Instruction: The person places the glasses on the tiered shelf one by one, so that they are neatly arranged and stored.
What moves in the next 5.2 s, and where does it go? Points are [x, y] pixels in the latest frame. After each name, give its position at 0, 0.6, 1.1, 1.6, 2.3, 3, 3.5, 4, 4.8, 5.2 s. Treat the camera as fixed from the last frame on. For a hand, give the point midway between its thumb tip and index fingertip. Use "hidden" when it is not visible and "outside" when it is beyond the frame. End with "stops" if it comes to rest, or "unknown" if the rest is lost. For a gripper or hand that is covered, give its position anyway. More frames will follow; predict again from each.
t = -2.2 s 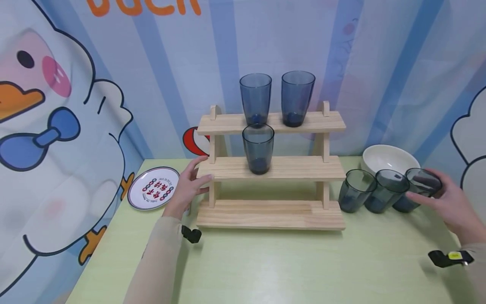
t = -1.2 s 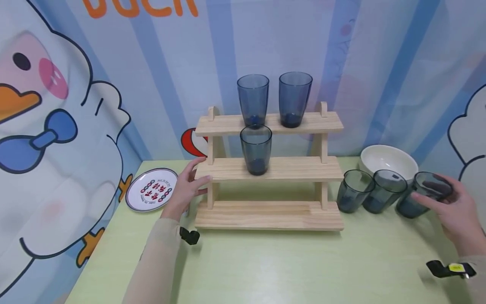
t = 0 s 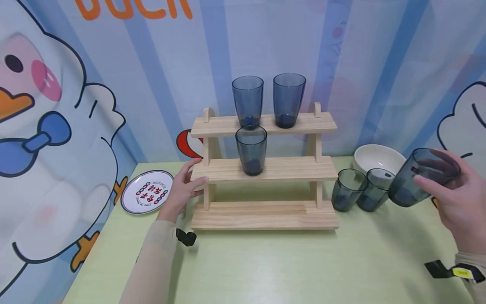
smoky blue glass: [423, 177] [389, 165] [356, 160] [325, 154] [300, 152] [292, 150] stops
right hand: [406, 163] [377, 151] [346, 147] [317, 142] [293, 140] [286, 138] [284, 137] [284, 137] [289, 140] [307, 143]

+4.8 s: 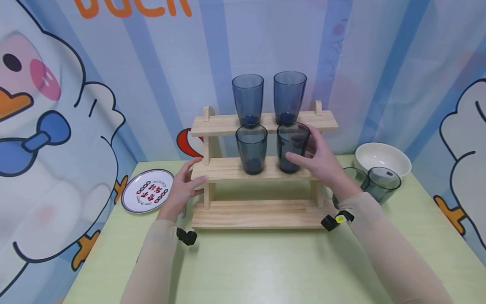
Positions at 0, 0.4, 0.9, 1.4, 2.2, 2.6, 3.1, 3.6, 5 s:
right hand: [290, 138] [308, 142] [342, 143] [366, 150] [371, 171] [370, 175] [366, 177] stops

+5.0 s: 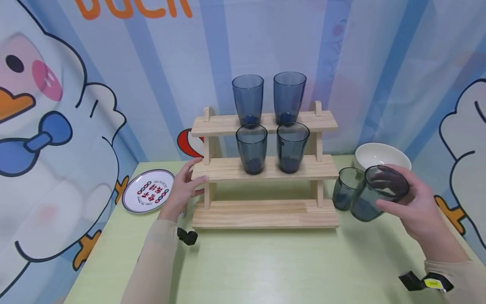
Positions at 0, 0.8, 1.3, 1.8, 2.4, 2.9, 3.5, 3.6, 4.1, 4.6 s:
smoky blue glass: [379, 193] [327, 196] [298, 197] [275, 194] [260, 197] [257, 197] stops
right hand: [365, 181] [318, 185] [291, 185] [270, 184] [256, 186] [252, 187] [252, 187] [252, 187] [257, 188] [282, 190]

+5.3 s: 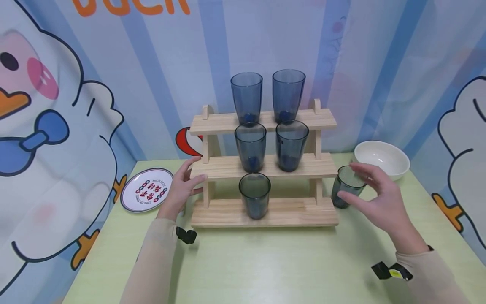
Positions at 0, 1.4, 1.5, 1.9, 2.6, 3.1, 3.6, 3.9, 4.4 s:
smoky blue glass: [348, 187] [349, 186] [348, 186] [352, 190] [362, 192] [353, 190] [332, 191] [318, 192] [303, 194]
right hand: [336, 178] [340, 173] [340, 173] [341, 178] [351, 180] [341, 178] [322, 178] [310, 179] [295, 183]

